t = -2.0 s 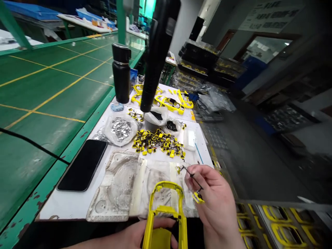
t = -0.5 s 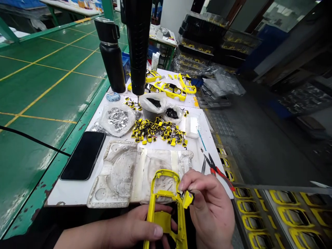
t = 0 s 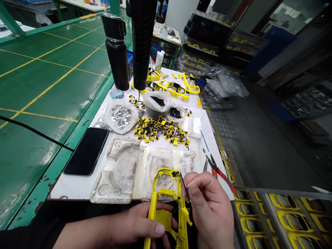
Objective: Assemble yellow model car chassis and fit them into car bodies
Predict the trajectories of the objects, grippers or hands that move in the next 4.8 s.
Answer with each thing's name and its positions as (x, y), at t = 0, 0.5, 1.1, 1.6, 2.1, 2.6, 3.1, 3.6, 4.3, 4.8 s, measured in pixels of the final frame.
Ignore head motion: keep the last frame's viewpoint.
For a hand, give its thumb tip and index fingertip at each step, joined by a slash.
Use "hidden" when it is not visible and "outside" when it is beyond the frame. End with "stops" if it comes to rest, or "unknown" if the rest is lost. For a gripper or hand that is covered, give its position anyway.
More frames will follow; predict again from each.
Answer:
yellow model car body shell: (168, 211) (167, 212) (167, 213) (170, 223) (182, 242) outside (190, 248) outside (186, 247) (187, 245)
black bar with yellow side mirrors: (184, 188) (182, 177) (182, 183) (174, 203) (179, 207) (184, 207) (190, 207) (190, 209) (187, 206) (187, 204)
left hand: (165, 233)/(175, 217) (165, 233)/(173, 213) (165, 233)/(175, 213) (155, 200)/(180, 222) (178, 213)/(188, 200) (187, 207)/(188, 199) (189, 205)/(188, 198) (189, 206)/(185, 201) (184, 204)/(177, 193) (188, 203)/(182, 191)
right hand: (190, 188)/(190, 192) (191, 175)/(190, 183) (186, 180)/(184, 186) (176, 209)/(173, 202) (188, 215)/(177, 204) (199, 226)/(187, 214) (205, 213)/(195, 194) (203, 212)/(195, 203) (203, 209)/(195, 197) (202, 207)/(194, 195)

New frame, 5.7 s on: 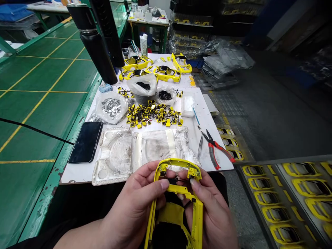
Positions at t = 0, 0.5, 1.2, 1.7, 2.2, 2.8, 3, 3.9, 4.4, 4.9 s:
yellow model car body shell: (174, 207) (177, 212) (174, 207) (175, 206) (175, 206) (176, 205) (176, 204) (174, 202) (173, 200) (170, 193)
black bar with yellow side mirrors: (177, 181) (179, 179) (177, 175) (178, 175) (178, 174) (178, 173) (178, 173) (176, 173) (176, 172) (171, 169)
left hand: (173, 180)/(169, 166) (174, 178)/(171, 169) (173, 172)/(172, 165) (174, 174)/(173, 167) (172, 173)/(171, 164) (174, 173)/(173, 164) (174, 174)/(173, 164) (171, 175)/(170, 165) (170, 172)/(167, 165) (165, 170)/(165, 162)
right hand: (194, 180)/(188, 168) (196, 182)/(190, 165) (191, 180)/(185, 166) (191, 177)/(184, 166) (191, 176)/(183, 165) (191, 173)/(184, 165) (190, 174)/(183, 166) (211, 174)/(207, 161) (188, 174)/(182, 168) (190, 172)/(184, 167)

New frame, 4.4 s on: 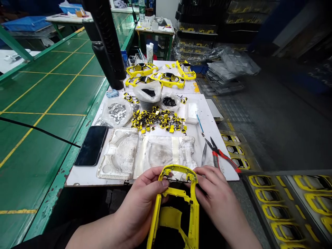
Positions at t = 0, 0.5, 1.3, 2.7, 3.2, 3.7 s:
yellow model car body shell: (175, 210) (173, 202) (172, 182) hidden hidden (173, 178)
black bar with yellow side mirrors: (178, 181) (174, 177) (172, 174) hidden hidden (172, 178)
black electric screwdriver: (109, 35) (109, 35) (109, 35) (109, 35) (109, 35) (101, 43)
left hand: (173, 181)/(170, 173) (167, 178)/(168, 169) (164, 174)/(166, 167) unknown
right hand: (191, 183)/(185, 176) (193, 181)/(187, 175) (147, 99)/(151, 95) (123, 98)/(125, 95) (108, 97)/(115, 90) (81, 54)/(98, 45)

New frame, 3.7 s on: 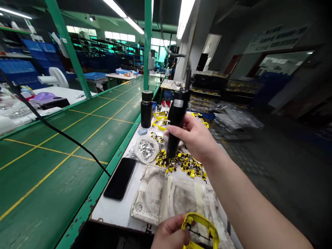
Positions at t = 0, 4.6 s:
yellow model car body shell: (200, 235) outside
black electric screwdriver: (176, 122) (216, 212)
left hand: (195, 233)/(194, 222) (198, 231)/(201, 221)
right hand: (167, 127)/(168, 118) (219, 201)/(212, 198)

